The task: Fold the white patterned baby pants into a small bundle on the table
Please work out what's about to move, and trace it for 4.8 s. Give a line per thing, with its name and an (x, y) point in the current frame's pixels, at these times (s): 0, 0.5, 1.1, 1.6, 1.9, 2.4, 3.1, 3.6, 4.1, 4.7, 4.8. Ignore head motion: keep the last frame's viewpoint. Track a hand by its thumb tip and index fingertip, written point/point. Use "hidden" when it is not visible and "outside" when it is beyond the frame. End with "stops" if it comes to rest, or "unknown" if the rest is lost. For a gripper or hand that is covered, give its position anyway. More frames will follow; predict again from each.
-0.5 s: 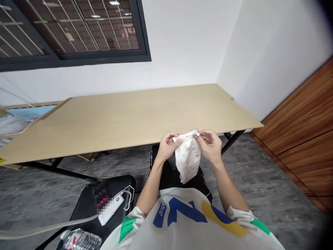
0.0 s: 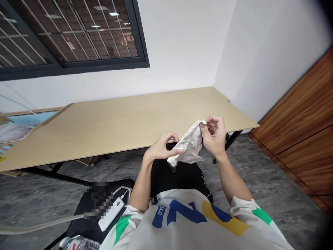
white patterned baby pants: (189, 145) (178, 141) (156, 144) (186, 141) (175, 130) (170, 134) (164, 109) (171, 121) (168, 128) (165, 130) (166, 130)
left hand: (181, 152)/(179, 144) (154, 132)/(153, 130) (166, 126)/(167, 125) (171, 142)/(171, 132) (157, 124)/(156, 121) (145, 116)/(141, 112) (138, 71)/(132, 62) (153, 118)/(156, 113) (153, 117)/(154, 116) (153, 115)/(154, 113) (154, 114)/(154, 113)
right hand: (200, 125)/(205, 123) (202, 118)/(204, 114) (176, 129)/(176, 115) (177, 112)/(183, 110) (190, 106)/(201, 107) (188, 111)/(193, 108) (182, 74)/(188, 70) (184, 106)/(186, 104) (176, 112)/(176, 112) (174, 113)/(174, 113) (174, 111)/(173, 111)

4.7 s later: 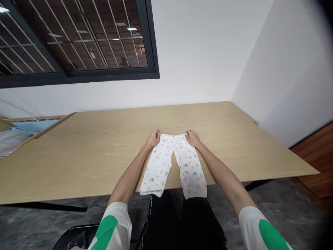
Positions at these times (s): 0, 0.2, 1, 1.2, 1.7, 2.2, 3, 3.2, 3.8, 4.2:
white patterned baby pants: (173, 156) (174, 156) (174, 148) (175, 152) (174, 153) (173, 153) (163, 160) (163, 160) (163, 158) (163, 157)
left hand: (160, 136)/(161, 133) (161, 134)/(161, 132) (193, 152)/(189, 151) (209, 182)/(200, 175) (208, 187)/(203, 182) (197, 177)/(194, 183) (151, 187)/(150, 197) (153, 188)/(151, 198) (169, 200)/(169, 192) (166, 198)/(165, 185)
right hand: (186, 135)/(185, 134) (186, 132)/(185, 132) (186, 130)/(185, 131) (187, 130)/(185, 130) (185, 131)/(185, 130) (184, 128)/(185, 125) (160, 130)/(160, 127) (158, 131)/(158, 128) (157, 180)/(150, 166) (156, 180)/(149, 171)

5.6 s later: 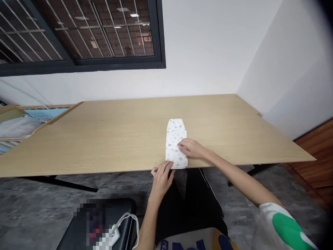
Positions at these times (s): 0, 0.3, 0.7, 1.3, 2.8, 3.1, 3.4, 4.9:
white patterned baby pants: (176, 143) (178, 145) (182, 149) (180, 139) (179, 141) (178, 140) (181, 149) (177, 132)
left hand: (173, 170)/(174, 164) (171, 171)/(175, 168) (174, 173)/(176, 168) (184, 161)/(183, 152) (186, 159)/(182, 149) (184, 161)/(181, 152) (184, 170)/(181, 162) (182, 139)/(180, 136)
right hand: (180, 148)/(177, 147) (188, 169)/(183, 165) (192, 170)/(189, 170) (183, 127)/(181, 127) (174, 131)/(172, 124) (180, 143)/(178, 141) (189, 175)/(183, 156) (181, 127)/(177, 124)

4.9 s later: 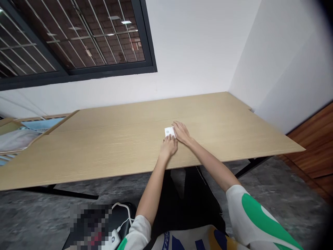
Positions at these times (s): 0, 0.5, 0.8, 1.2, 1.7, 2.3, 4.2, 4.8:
white patterned baby pants: (171, 133) (174, 130) (175, 133) (176, 131) (176, 130) (174, 135) (177, 142) (183, 193)
left hand: (176, 140)/(174, 137) (174, 130)/(174, 126) (173, 131)/(169, 126) (169, 130)/(169, 126) (170, 131)/(171, 129) (171, 137)/(166, 130) unknown
right hand: (175, 128)/(171, 125) (173, 131)/(170, 126) (176, 129)/(175, 124) (181, 126)/(178, 124) (180, 132)/(178, 125) (179, 126)/(181, 119) (179, 136)/(179, 135) (188, 169)/(190, 168)

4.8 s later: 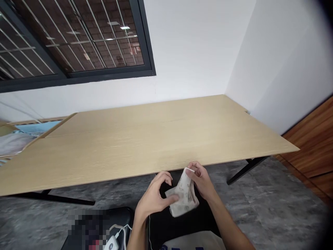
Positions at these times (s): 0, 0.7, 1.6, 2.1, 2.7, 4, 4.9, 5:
white patterned baby pants: (183, 194) (180, 179) (179, 151) (176, 153) (177, 147) (174, 144) (166, 147) (165, 148)
left hand: (176, 198)/(170, 188) (175, 180)/(176, 180) (156, 139)/(157, 141) (159, 135)/(160, 135) (160, 128)/(161, 126) (204, 165)/(202, 163) (164, 167)/(166, 166) (160, 168)/(162, 166)
right hand: (187, 170)/(190, 169) (178, 179)/(185, 159) (196, 134)/(192, 132) (187, 131)/(186, 131) (186, 125)/(183, 124) (185, 122)/(184, 121) (168, 119)/(169, 116) (166, 121)/(166, 118)

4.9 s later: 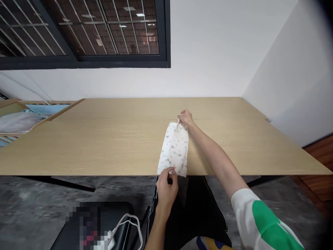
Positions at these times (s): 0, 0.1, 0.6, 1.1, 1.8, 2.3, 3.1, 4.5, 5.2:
white patterned baby pants: (175, 148) (173, 148) (171, 149) (173, 147) (174, 148) (181, 148) (185, 154) (185, 142) (184, 144)
left hand: (173, 171)/(175, 169) (168, 171)/(170, 169) (170, 178)/(169, 169) (175, 182)/(174, 171) (179, 183)/(179, 170) (186, 181)/(187, 172) (177, 185)/(183, 180) (190, 165)/(184, 157) (189, 165)/(185, 154)
right hand: (179, 117)/(181, 113) (176, 119)/(177, 115) (160, 135)/(158, 127) (163, 163)/(155, 153) (170, 130)/(170, 124) (177, 133)/(174, 126) (197, 178)/(189, 176) (173, 159)/(166, 152) (179, 135)/(177, 127)

